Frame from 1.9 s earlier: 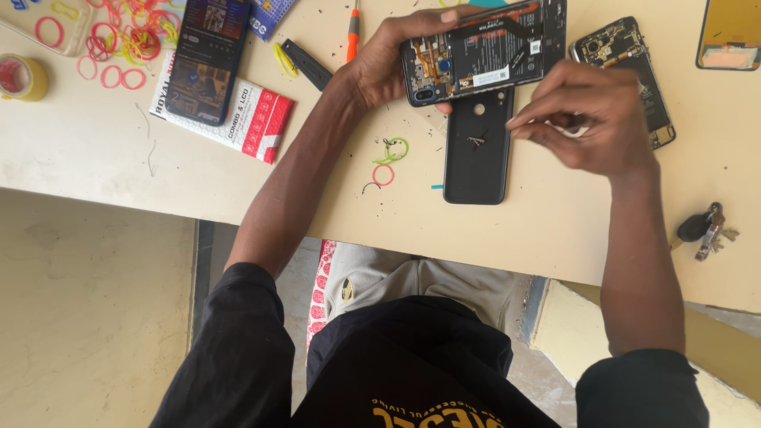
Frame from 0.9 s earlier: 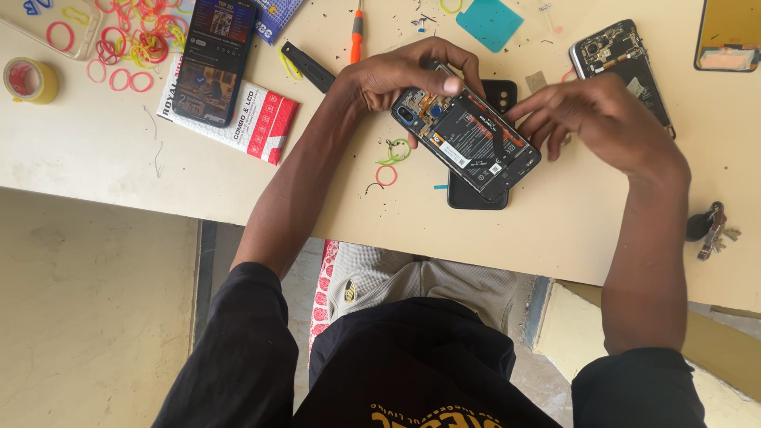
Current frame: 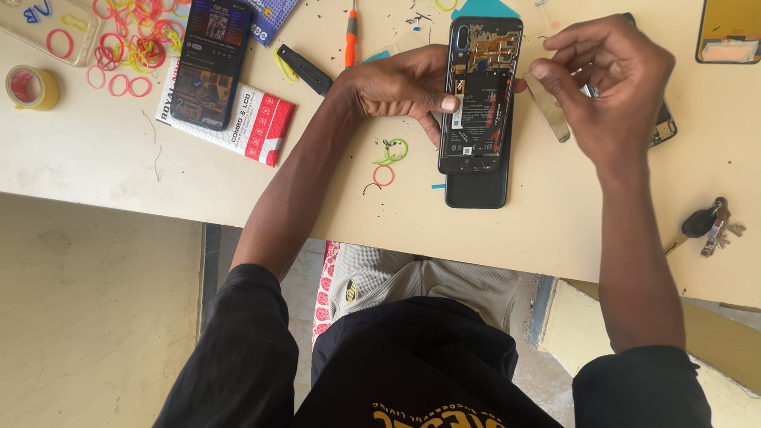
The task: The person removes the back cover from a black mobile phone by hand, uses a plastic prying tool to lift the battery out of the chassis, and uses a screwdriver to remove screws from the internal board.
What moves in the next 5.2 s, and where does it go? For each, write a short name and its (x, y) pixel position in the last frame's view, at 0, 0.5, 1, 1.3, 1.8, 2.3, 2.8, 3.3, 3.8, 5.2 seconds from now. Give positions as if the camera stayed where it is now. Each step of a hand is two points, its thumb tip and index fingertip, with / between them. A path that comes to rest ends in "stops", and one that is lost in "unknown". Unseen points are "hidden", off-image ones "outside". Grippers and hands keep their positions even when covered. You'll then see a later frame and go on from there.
left hand: (455, 108)/(488, 75) (458, 100)/(482, 83) (449, 117)/(478, 86) (451, 117)/(479, 83) (449, 118)/(476, 82) (449, 118)/(482, 80) (448, 123)/(493, 75) (458, 118)/(485, 81) stops
right hand: (530, 67)/(549, 52) (487, 75)/(501, 70) (480, 77)/(492, 68) (478, 75)/(490, 68) (475, 75)/(489, 69) (511, 39)/(516, 37) (536, 45)/(513, 47) (498, 50)/(510, 46) (516, 74)/(518, 72) (496, 77)/(513, 71)

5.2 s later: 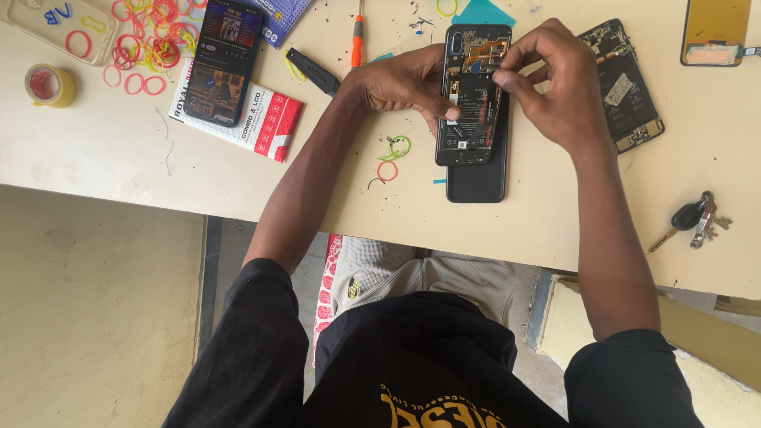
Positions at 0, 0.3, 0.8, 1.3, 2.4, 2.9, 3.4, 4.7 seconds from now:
opened black phone with exposed battery: (473, 95) (475, 96) (474, 97) (475, 97) (476, 96) (477, 96) (473, 96) (449, 88)
fingerprint sensor flex cable with white label: (453, 105) (456, 104) (458, 105) (459, 103) (462, 105) (460, 105) (455, 104) (511, 109)
left hand: (453, 114)/(478, 69) (455, 123)/(497, 68) (454, 121)/(480, 78) (454, 120)/(476, 80) (456, 117)/(480, 79) (456, 115)/(483, 64) (453, 115)/(479, 65) (448, 90)/(487, 55)
right hand: (495, 74)/(511, 67) (540, 54)/(553, 47) (457, 82)/(471, 74) (458, 83)/(470, 70) (461, 83)/(475, 76) (502, 60)/(509, 49) (475, 81)/(484, 54) (534, 77)/(538, 71)

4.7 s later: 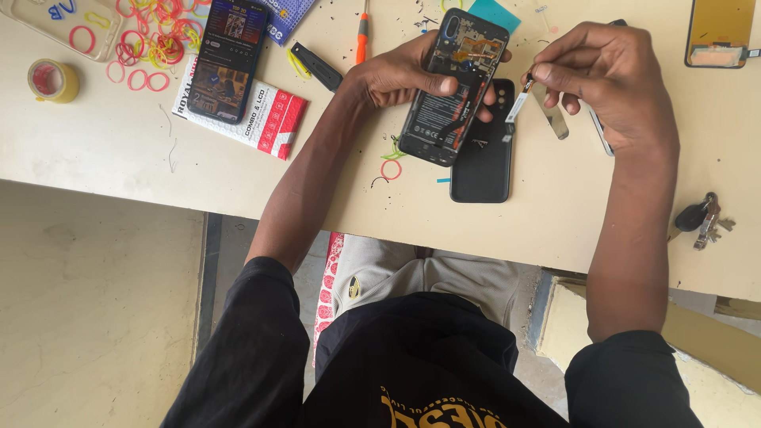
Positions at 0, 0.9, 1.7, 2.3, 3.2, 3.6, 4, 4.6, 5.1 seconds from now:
opened black phone with exposed battery: (453, 87) (430, 95) (349, 59) (463, 71) (448, 83) (446, 90) stops
orange-handled screwdriver: (363, 34) (363, 34) (482, 37) (593, 39) (552, 48) (550, 55) stops
fingerprint sensor flex cable with white label: (516, 108) (492, 141) stops
left hand: (452, 89)/(492, 54) (461, 85)/(508, 76) outside/(393, 62) outside/(533, 28) outside/(507, 46) outside/(506, 48) (478, 4)/(500, 50) stops
right hand: (539, 76)/(544, 70) (522, 44)/(516, 37) (410, 61)/(415, 37) (566, 34)/(577, 14) (545, 50)/(547, 46) (541, 51)/(545, 52) stops

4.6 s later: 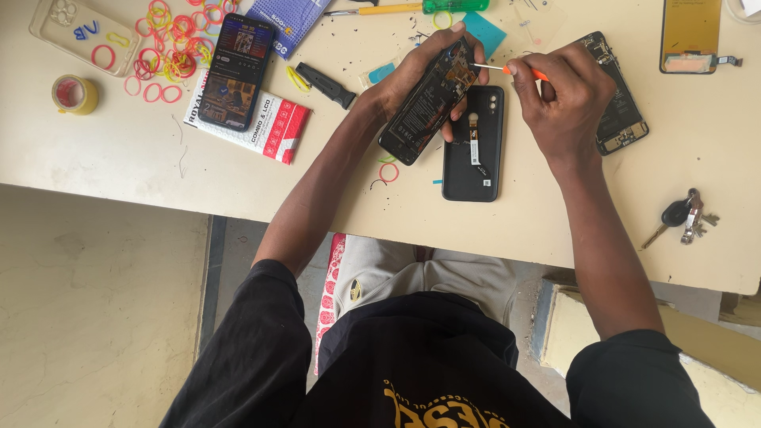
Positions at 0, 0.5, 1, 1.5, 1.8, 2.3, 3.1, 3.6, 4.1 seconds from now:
opened black phone with exposed battery: (428, 101) (429, 99) (430, 102) (424, 96) (427, 98) (428, 97) (429, 97) (430, 99) (420, 87)
orange-handled screwdriver: (523, 71) (524, 68) (519, 68) (516, 64) (513, 64) (521, 60) (518, 62) (519, 65) (510, 58)
left hand: (458, 27)/(480, 65) (456, 24)/(481, 64) (460, 23)/(477, 64) (460, 16)/(472, 64) (461, 18)/(475, 68) (462, 18)/(471, 61) (462, 19)/(472, 64) (464, 23)/(475, 70) (453, 10)/(474, 65)
right hand: (516, 62)/(523, 68) (518, 60)/(524, 67) (508, 68)/(517, 65) (509, 66)/(512, 63) (516, 55)/(519, 58) (512, 62)/(520, 40) (518, 60)/(516, 43) (527, 53)/(522, 47) (513, 54)/(508, 42)

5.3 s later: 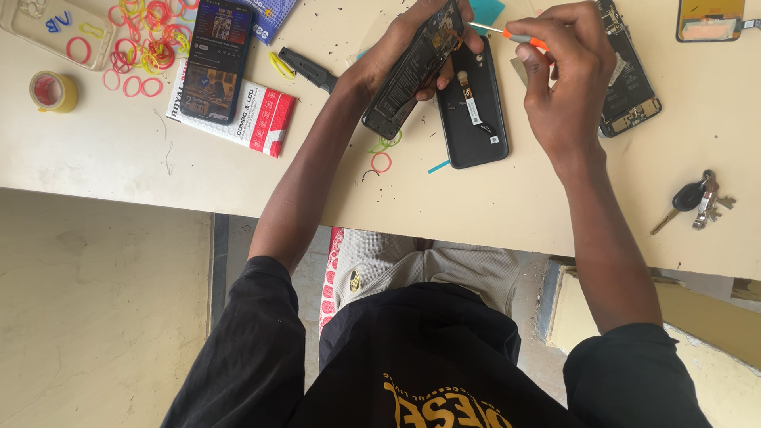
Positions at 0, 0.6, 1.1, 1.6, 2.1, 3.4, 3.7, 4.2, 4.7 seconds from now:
left hand: outside/(464, 23) outside/(475, 17) outside/(477, 28) outside/(477, 31) outside/(476, 33) outside/(473, 35) stops
right hand: (527, 48)/(515, 34) (538, 38)/(532, 32) (531, 45)/(520, 39) (534, 46)/(522, 41) (534, 47)/(523, 42) (515, 43)/(513, 39) (525, 35)/(518, 23) (524, 40)/(516, 27) (525, 47)/(513, 34)

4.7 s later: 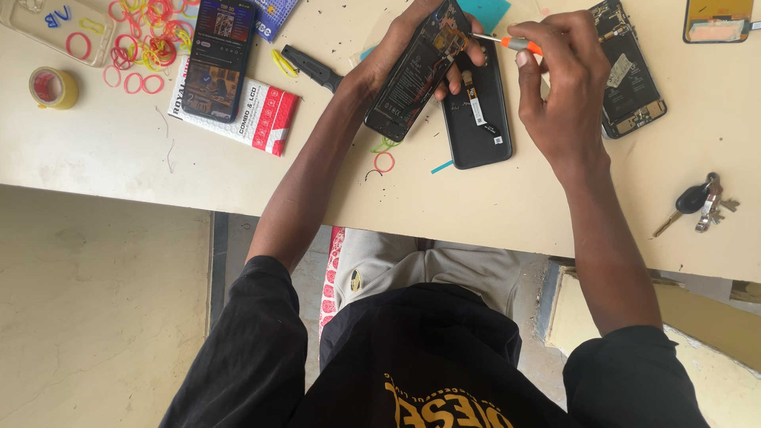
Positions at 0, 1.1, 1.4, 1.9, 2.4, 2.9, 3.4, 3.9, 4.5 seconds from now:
opened black phone with exposed battery: (419, 70) (420, 69) (418, 69) (420, 71) (423, 105) (410, 58) (407, 66) (405, 67) (380, 72)
black phone back cover: (477, 105) (477, 105) (477, 105) (477, 105) (477, 105) (477, 105) (477, 105) (475, 98) (434, 111)
orange-handled screwdriver: (518, 44) (521, 47) (519, 49) (543, 43) (521, 58) (549, 32) (540, 41) (526, 65) (506, 82)
left hand: outside/(476, 35) outside/(478, 31) outside/(478, 31) outside/(476, 31) (492, 112)/(471, 52) outside/(472, 11) outside/(460, 16) (436, 1)/(460, 26) (426, 14)/(433, 38)
right hand: (532, 48)/(519, 34) (532, 42)/(522, 27) (527, 49)/(520, 34) (551, 56)/(534, 43) (533, 67)/(518, 58) (549, 39)/(549, 21) (549, 43)/(544, 37) (499, 79)/(517, 47) (485, 82)/(485, 65)

